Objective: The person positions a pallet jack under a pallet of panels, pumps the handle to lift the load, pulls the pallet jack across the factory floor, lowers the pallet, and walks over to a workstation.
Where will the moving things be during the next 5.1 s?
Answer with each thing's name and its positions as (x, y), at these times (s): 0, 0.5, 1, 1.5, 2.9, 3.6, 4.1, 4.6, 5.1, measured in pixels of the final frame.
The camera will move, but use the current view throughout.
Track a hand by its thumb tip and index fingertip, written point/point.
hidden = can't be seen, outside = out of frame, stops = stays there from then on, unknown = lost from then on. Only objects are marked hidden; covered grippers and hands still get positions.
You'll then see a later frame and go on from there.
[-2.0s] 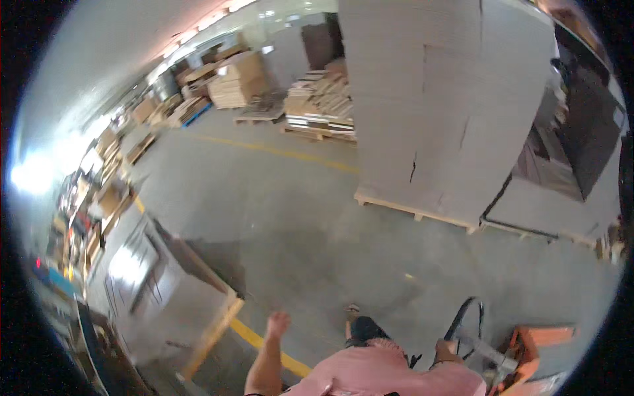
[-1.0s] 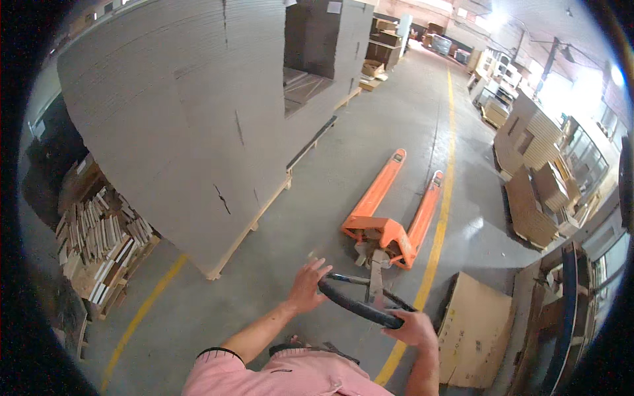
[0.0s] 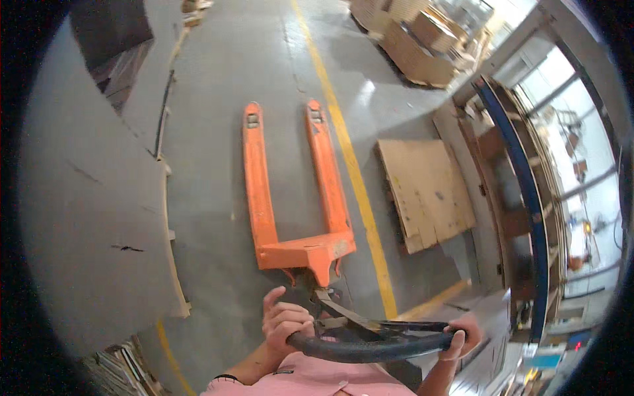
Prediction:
orange pallet jack: (312, 253) (329, 245) (353, 232) (339, 200) (327, 141) (319, 148) (325, 134) (334, 107) (341, 86)
left hand: (314, 319)/(304, 327) (322, 261)/(313, 270) (327, 205)/(323, 204) (322, 166)/(322, 165) (316, 125)/(317, 125) (339, 149)/(335, 151) (321, 108)/(317, 108) (340, 78)/(337, 79) (349, 61)/(346, 62)
right hand: (461, 332)/(452, 325) (437, 321)/(432, 319) (411, 221)/(412, 220) (384, 163)/(384, 162) (359, 132)/(360, 136) (385, 128)/(384, 130) (366, 104)/(367, 110) (383, 80)/(382, 84) (383, 53)/(383, 55)

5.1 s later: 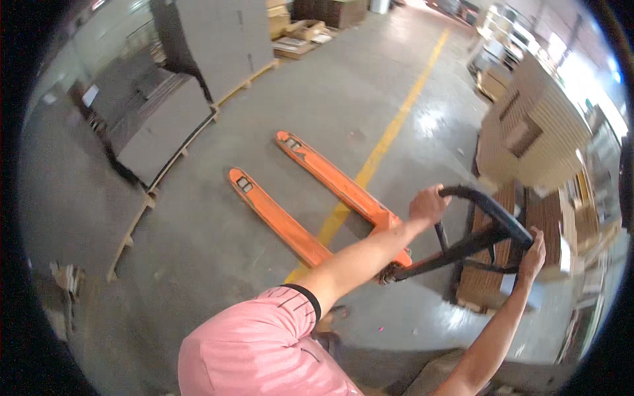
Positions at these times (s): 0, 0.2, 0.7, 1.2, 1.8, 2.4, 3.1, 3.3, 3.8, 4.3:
orange pallet jack: (381, 247) (400, 223) (427, 190) (449, 159) (430, 151) (395, 173) (320, 199) (297, 200) (253, 192) (256, 190)
left hand: (449, 195)/(440, 193) (464, 186)/(457, 186) (477, 160)/(472, 162) (459, 126)/(455, 127) (442, 146)/(442, 148) (399, 176)/(397, 179) (283, 250)/(285, 249) (251, 217)/(254, 218) (293, 215)/(292, 214) (278, 210)/(269, 214)
right hand: (542, 231)/(534, 228) (542, 191)/(533, 198) (518, 130)/(512, 130) (483, 87)/(477, 90) (431, 83)/(428, 91) (378, 119)/(375, 126) (317, 199)/(314, 198) (285, 162)/(287, 162) (312, 176)/(314, 172) (276, 190)/(278, 188)

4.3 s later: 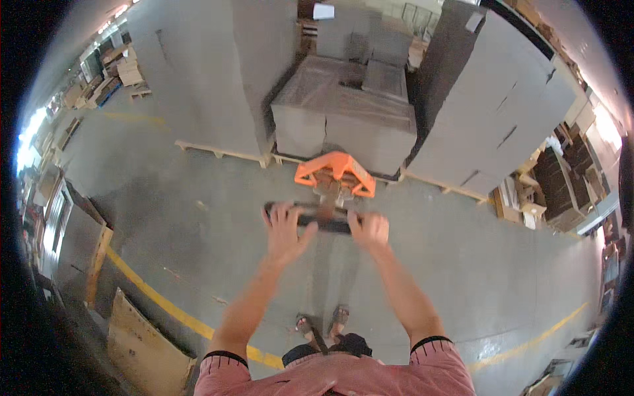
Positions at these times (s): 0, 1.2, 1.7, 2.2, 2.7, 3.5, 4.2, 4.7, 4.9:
orange pallet jack: (336, 169) (334, 168) (327, 176) (316, 191) (349, 176) (316, 168) (319, 173) (337, 141) (340, 151)
left hand: (314, 226)/(301, 211) (289, 346)/(287, 336) (333, 217)/(324, 213) (331, 259)/(320, 268) (338, 310)/(323, 314) (307, 291)/(291, 292) (303, 273)/(291, 276) (332, 172)/(312, 187) (305, 299)/(296, 300)
right hand: (353, 212)/(359, 221) (337, 351)/(337, 347) (362, 222)/(369, 220) (363, 258)/(369, 254) (350, 318)/(358, 322) (322, 296)/(333, 297) (316, 280)/(335, 284) (352, 188)/(366, 187) (319, 303)/(330, 293)

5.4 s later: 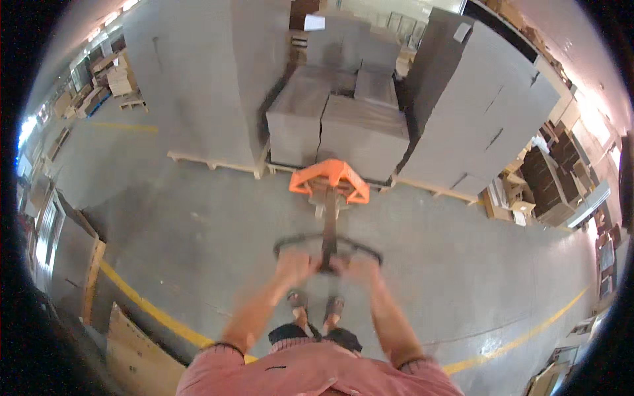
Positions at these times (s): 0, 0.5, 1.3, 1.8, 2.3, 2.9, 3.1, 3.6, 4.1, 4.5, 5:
orange pallet jack: (331, 177) (324, 207) (317, 203) (304, 256) (318, 268) (310, 286) (314, 276) (364, 249) (404, 260) (413, 259) (417, 264)
pallet of wrapped gray panels: (338, 119) (335, 145) (326, 137) (324, 179) (331, 196) (323, 204) (329, 188) (362, 182) (401, 192) (420, 201) (422, 200)
left hand: (321, 261)/(308, 268) (322, 287)/(307, 295) (334, 278)/(308, 292) (347, 301)/(329, 301) (325, 369)/(303, 379) (311, 365)/(291, 370) (309, 356)/(286, 365) (299, 321)/(291, 318) (304, 335)/(288, 350) (326, 354)/(310, 357) (368, 365)/(363, 349)
right hand: (332, 263)/(343, 267) (326, 293)/(337, 298) (345, 282)/(366, 290) (366, 301)/(379, 298) (329, 376)/(348, 374) (313, 371)/(334, 382) (314, 365)/(337, 378) (326, 329)/(342, 334) (335, 360)/(344, 353) (372, 364)/(374, 363) (402, 361)/(408, 357)

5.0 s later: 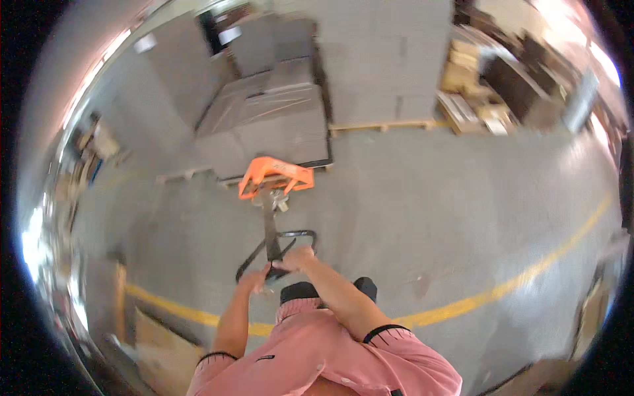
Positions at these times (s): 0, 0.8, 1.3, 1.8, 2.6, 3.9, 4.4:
orange pallet jack: (272, 173) (216, 176) (185, 186) (167, 178) (156, 184) (160, 203) (207, 198)
pallet of wrapped gray panels: (267, 124) (210, 134) (177, 151) (164, 142) (154, 145) (152, 159) (200, 145)
left hand: (267, 278)/(265, 264) (254, 190)/(251, 205) (190, 175)/(192, 182) (153, 211)/(158, 221) (143, 241)/(148, 244) (150, 258)/(153, 265) (199, 276)/(194, 291)
right hand: (273, 263)/(296, 268) (270, 182)/(281, 184) (228, 143)/(240, 150) (173, 216)/(183, 227) (145, 246)/(151, 265) (142, 267)/(163, 277) (195, 270)/(221, 273)

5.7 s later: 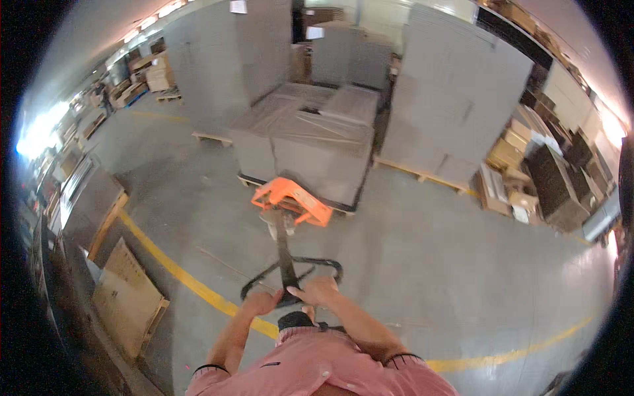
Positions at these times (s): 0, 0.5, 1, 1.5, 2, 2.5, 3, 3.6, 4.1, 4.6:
orange pallet jack: (290, 199) (253, 219) (209, 250) (192, 273) (169, 278) (151, 261) (183, 243) (190, 218) (171, 198) (165, 200)
pallet of wrapped gray panels: (307, 141) (266, 166) (209, 198) (187, 224) (163, 224) (150, 204) (193, 179) (215, 154) (201, 142) (197, 145)
left hand: (283, 298)/(274, 302) (290, 273)/(277, 291) (236, 332)/(231, 333) (195, 344)/(194, 342) (183, 368)/(179, 366) (150, 342)/(159, 332) (144, 356)/(164, 353) (110, 281)/(127, 289) (131, 215)/(140, 226) (135, 214)/(142, 216)
right hand: (289, 290)/(313, 296) (302, 257)/(318, 265) (249, 317)/(272, 337) (209, 349)/(230, 360) (188, 371)/(208, 388) (191, 331)/(199, 342) (242, 371)/(246, 376) (171, 323)/(180, 347) (131, 248)/(129, 269) (127, 230)/(125, 245)

